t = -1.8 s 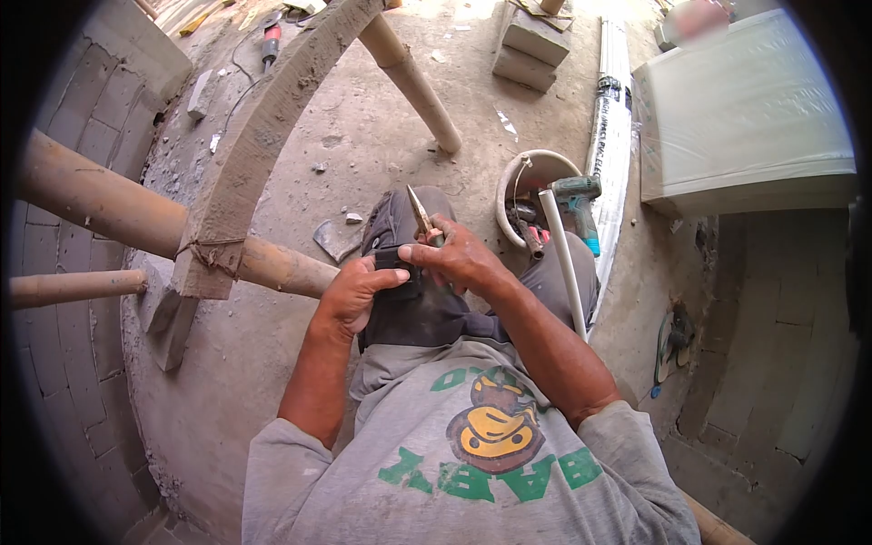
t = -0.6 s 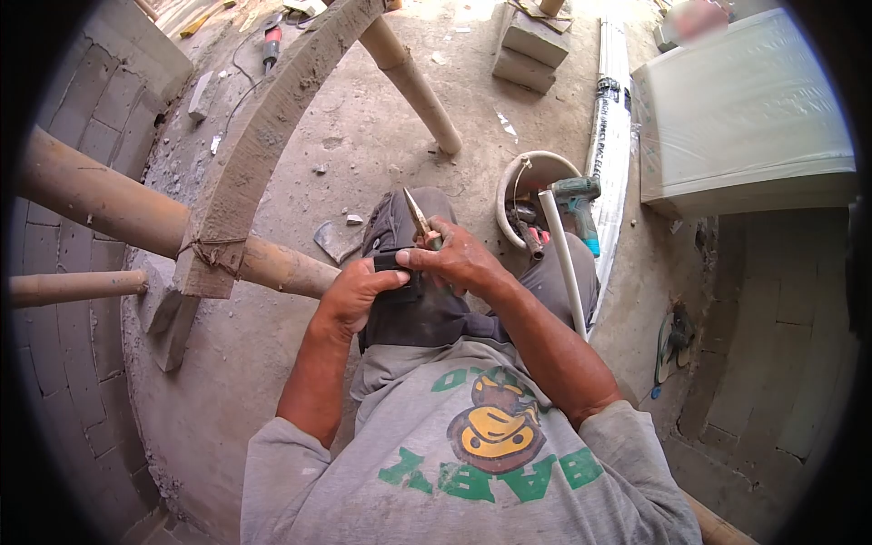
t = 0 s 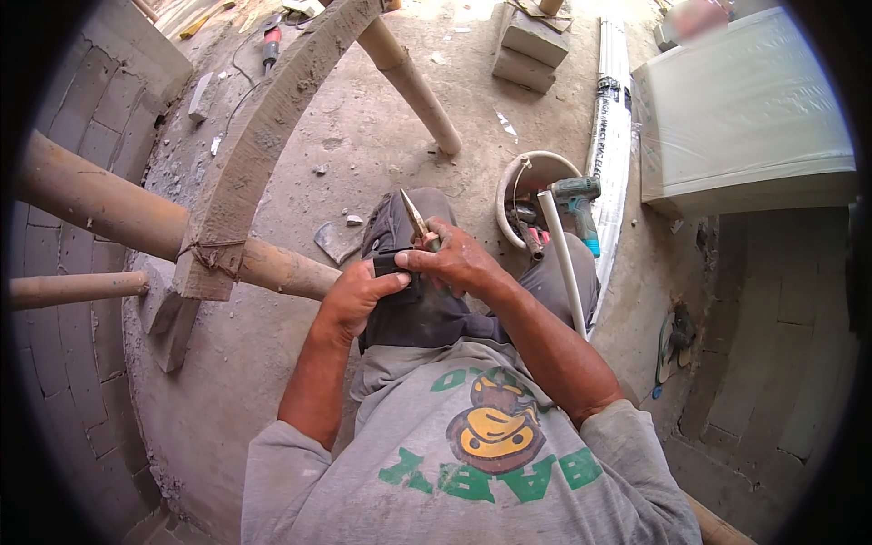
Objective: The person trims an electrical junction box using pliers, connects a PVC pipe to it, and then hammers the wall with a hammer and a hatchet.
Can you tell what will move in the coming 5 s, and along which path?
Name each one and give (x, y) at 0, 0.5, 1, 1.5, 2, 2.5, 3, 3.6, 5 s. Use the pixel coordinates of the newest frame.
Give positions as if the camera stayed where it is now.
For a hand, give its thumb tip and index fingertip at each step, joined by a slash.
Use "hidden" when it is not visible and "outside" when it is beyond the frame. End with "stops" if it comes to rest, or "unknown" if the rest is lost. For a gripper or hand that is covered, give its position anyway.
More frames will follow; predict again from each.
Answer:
long-nose pliers: (422, 229) (450, 225) (451, 273) (445, 226) (431, 225) stops
left hand: (406, 277)/(415, 264) (408, 272)/(415, 268) (411, 273)/(412, 275) (415, 285)/(421, 285) (410, 284)/(422, 272) stops
right hand: (400, 257)/(425, 250) (426, 246)/(441, 243) (448, 305)/(452, 310) (431, 253)/(439, 243) (411, 256)/(426, 249) (407, 254)/(422, 246) stops

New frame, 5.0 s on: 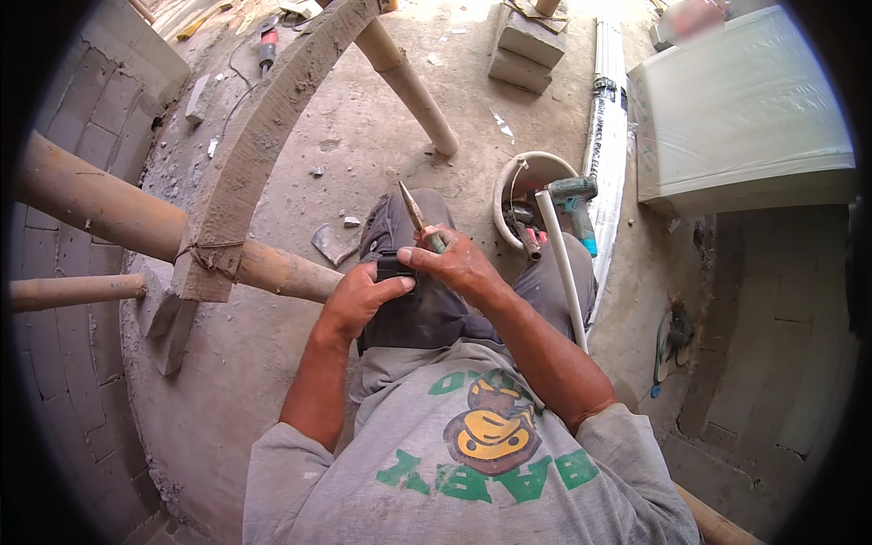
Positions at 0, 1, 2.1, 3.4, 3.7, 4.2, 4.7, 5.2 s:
black electrical junction box: (396, 275) (397, 275) (397, 278) (478, 241) (488, 253) (372, 235) (433, 221) (472, 217)
long-nose pliers: (422, 225) (423, 224) (418, 223) (530, 200) (533, 215) (482, 263) (493, 278) (493, 278)
short white PVC pipe: (567, 270) (567, 270) (567, 270) (567, 270) (567, 270) (567, 270) (551, 224) (492, 243)
left hand: (410, 283)/(416, 273) (410, 280)/(418, 273) (404, 282)/(414, 278) (408, 227)/(426, 231) (472, 228)/(486, 225) (331, 216)/(375, 204) (413, 196)/(433, 197) (464, 193)/(478, 184)
right hand: (403, 255)/(418, 250) (402, 256)/(418, 252) (401, 253)/(415, 249) (493, 224)/(514, 220) (515, 229)/(512, 233) (470, 274)/(472, 272) (547, 213)/(547, 207) (494, 240)/(487, 248)

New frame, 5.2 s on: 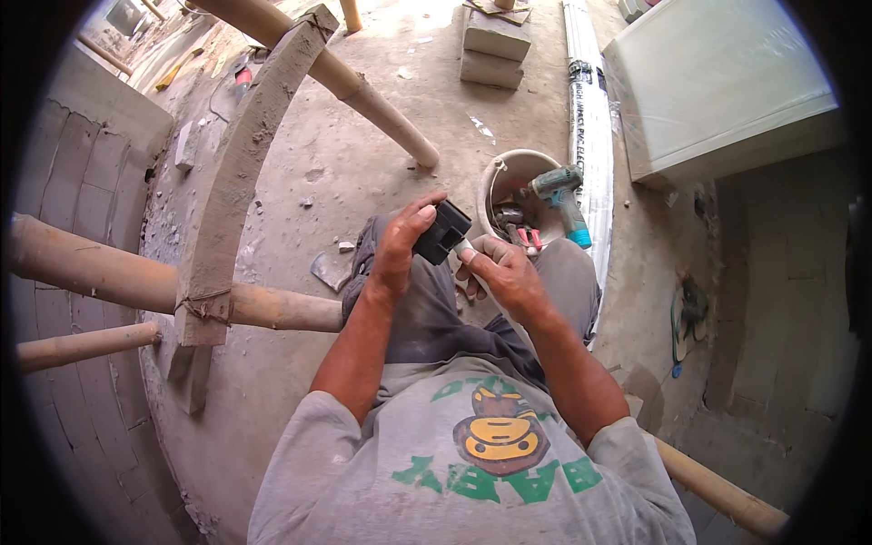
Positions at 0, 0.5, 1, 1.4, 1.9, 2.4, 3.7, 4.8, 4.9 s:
black electrical junction box: (441, 232) (435, 236) (428, 240) (423, 235) (426, 229) (425, 232) (420, 222) (407, 226) (405, 227)
short white PVC pipe: (467, 253) (460, 255) (454, 265) (457, 257) (455, 255) (455, 257) (437, 258) (435, 247) (434, 247)
left hand: (427, 211)/(445, 198) (438, 226)/(431, 204) (410, 221)/(415, 206) (409, 228)/(408, 203) (394, 204)/(415, 190) (392, 212)/(422, 198) (392, 192)/(414, 178) (372, 214)/(399, 199) (370, 211)/(398, 193)
right hand: (466, 251)/(463, 260) (457, 263)/(454, 267) (452, 268)/(452, 272) (453, 259)/(460, 259) (449, 258)/(449, 259) (449, 259)/(457, 254) (427, 252)/(431, 254) (430, 249)/(438, 248) (428, 249)/(437, 249)

